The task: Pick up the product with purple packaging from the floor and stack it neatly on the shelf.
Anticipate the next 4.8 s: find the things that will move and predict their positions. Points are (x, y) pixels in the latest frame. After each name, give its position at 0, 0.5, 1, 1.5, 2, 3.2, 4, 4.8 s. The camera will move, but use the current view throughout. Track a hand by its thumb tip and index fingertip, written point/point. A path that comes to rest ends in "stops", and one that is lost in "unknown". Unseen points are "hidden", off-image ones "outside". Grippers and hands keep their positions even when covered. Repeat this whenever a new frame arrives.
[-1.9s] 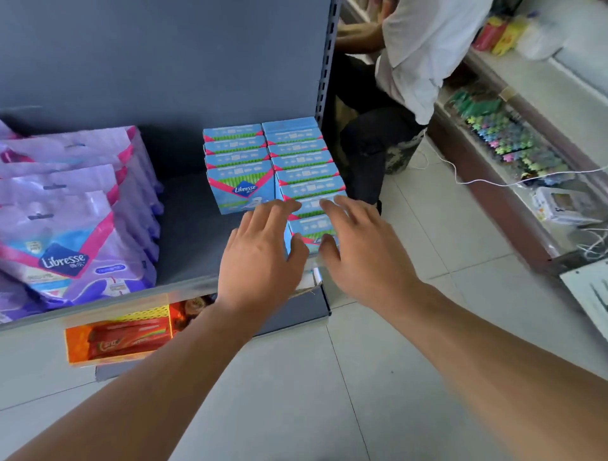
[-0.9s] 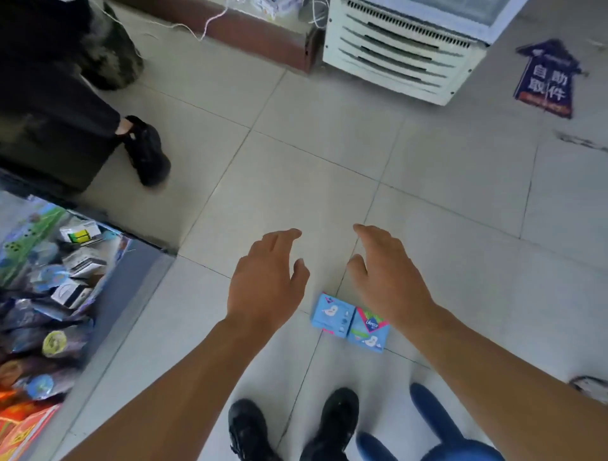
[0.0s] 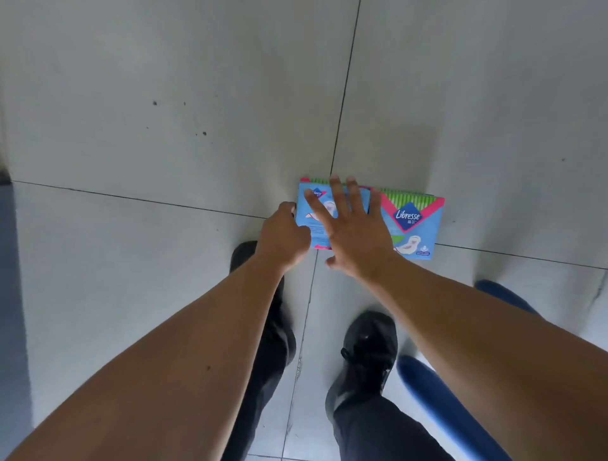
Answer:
blue Libresse box: (328, 214) (290, 142) hidden hidden hidden hidden hidden hidden
left hand: (297, 229)/(298, 211) (266, 174)/(301, 191) unknown
right hand: (330, 259)/(312, 191) (271, 250)/(336, 58) unknown

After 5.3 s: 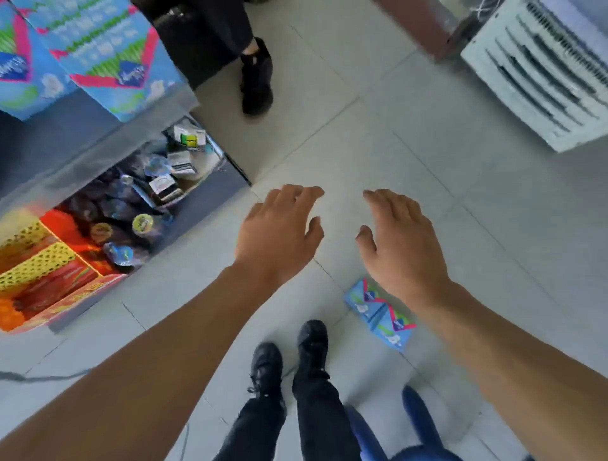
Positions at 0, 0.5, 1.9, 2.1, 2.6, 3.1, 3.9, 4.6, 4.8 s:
blue Libresse box: (393, 327) (393, 327) (378, 215) (276, 169) outside (29, 102) (22, 79) (16, 80) (18, 83)
left hand: (316, 215)/(319, 188) (419, 322)/(421, 303) (365, 214)/(348, 185) (261, 180)/(229, 146) outside (3, 129)/outside (30, 91)/outside (25, 100)/outside outside
right hand: (366, 228)/(370, 198) (440, 350)/(449, 332) (406, 213)/(414, 208) (302, 161)/(315, 147) outside (3, 19)/outside (21, 12)/outside (7, 38)/outside (6, 42)/outside

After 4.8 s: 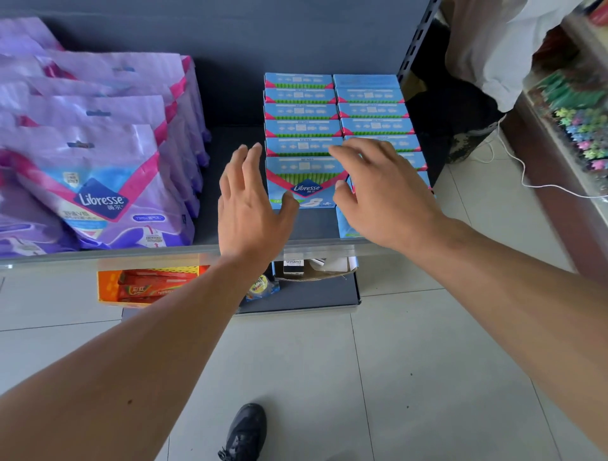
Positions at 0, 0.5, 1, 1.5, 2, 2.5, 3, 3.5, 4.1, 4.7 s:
blue Libresse box: outside outside outside outside outside outside (462, 428) (308, 262) (301, 203) (305, 199)
left hand: (287, 193)/(253, 148) (412, 276)/(409, 223) outside outside outside outside (456, 449)/(449, 410) (274, 273)/(269, 245) (274, 218)/(262, 194) (296, 216)/(262, 174)
right hand: (344, 180)/(337, 148) (443, 273)/(441, 229) outside outside outside outside (525, 459)/(534, 454) (366, 265)/(365, 251) (358, 182)/(350, 169) (331, 201)/(332, 160)

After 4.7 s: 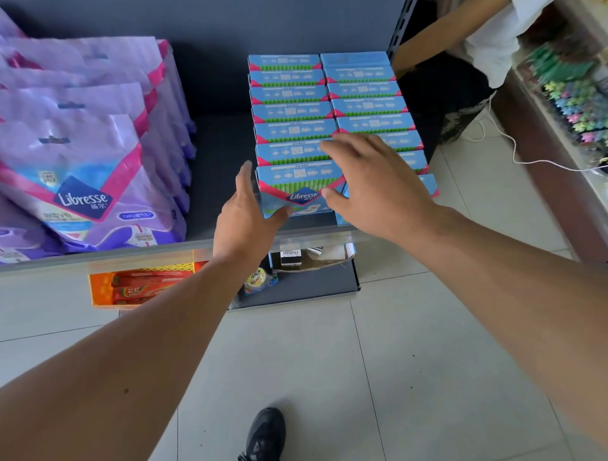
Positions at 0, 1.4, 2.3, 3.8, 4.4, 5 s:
blue Libresse box: outside outside outside outside (435, 407) (292, 222)
left hand: (291, 204)/(253, 163) (273, 216)/(239, 171) (590, 419)/(600, 388) outside (410, 398)/(399, 367) (267, 235)/(249, 212)
right hand: (327, 186)/(326, 143) (319, 197)/(315, 155) outside outside (471, 413)/(484, 405) (323, 222)/(336, 196)

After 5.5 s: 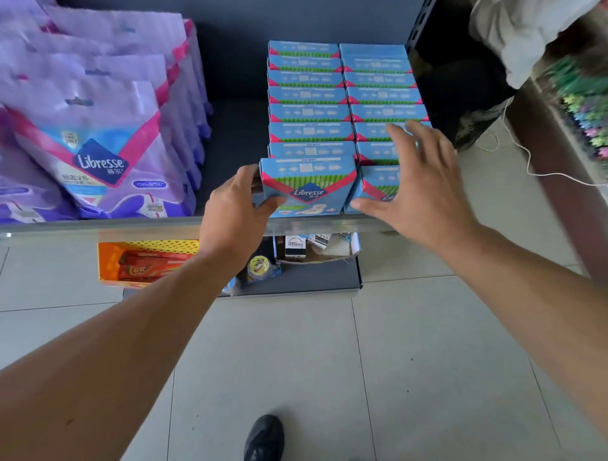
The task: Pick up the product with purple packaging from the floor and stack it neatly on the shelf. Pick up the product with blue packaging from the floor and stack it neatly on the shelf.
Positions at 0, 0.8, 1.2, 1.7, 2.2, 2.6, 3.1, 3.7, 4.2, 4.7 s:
blue Libresse box: (308, 185) (313, 186) (330, 178) stops
blue Libresse box: (373, 51) (373, 51) (373, 51) (373, 51) (373, 51) (373, 51) (369, 54) (386, 58) (414, 50) outside
left hand: (282, 193)/(264, 171) (299, 197)/(269, 156) (338, 206)/(344, 126) (336, 202)/(342, 127) (369, 119)/(355, 93) (366, 89)/(358, 64) (369, 65)/(362, 42) (371, 53)/(360, 27) (400, 35)/(396, 7) (461, 4)/outside
right hand: (353, 201)/(390, 130) (370, 192)/(390, 132) (370, 206)/(384, 126) (370, 195)/(379, 124) (418, 116)/(403, 79) (415, 52)/(419, 42) (390, 43)/(391, 68) (428, 48)/(419, 54) (455, 31)/(452, 27) outside

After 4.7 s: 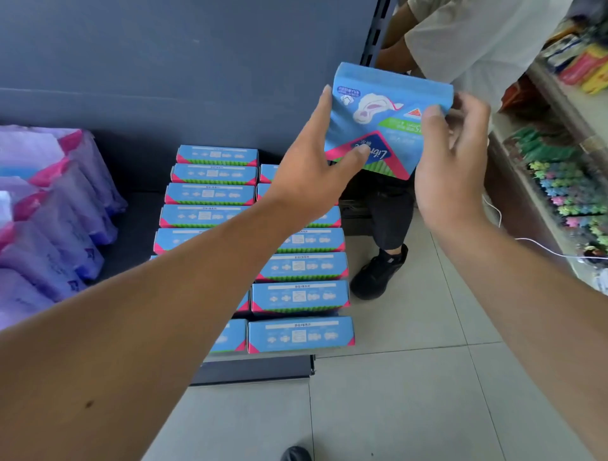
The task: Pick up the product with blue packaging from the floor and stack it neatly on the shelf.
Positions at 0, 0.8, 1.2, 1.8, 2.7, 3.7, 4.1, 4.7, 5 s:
blue Libresse box: (385, 121) (305, 133) (310, 106) (301, 138) (287, 159) stops
left hand: (363, 145)/(329, 89) (280, 120)/(283, 96) (284, 94)/(261, 57) (259, 135)/(255, 117) (243, 160)/(243, 127) (210, 172)/(198, 142) (2, 207)/(15, 175) outside outside
right hand: (434, 110)/(438, 101) (343, 106)/(369, 61) (349, 101)/(365, 67) (333, 138)/(344, 111) (321, 160)/(329, 135) (265, 189)/(290, 152) (100, 220)/(136, 180) (69, 165)/(76, 144) (95, 149)/(94, 131)

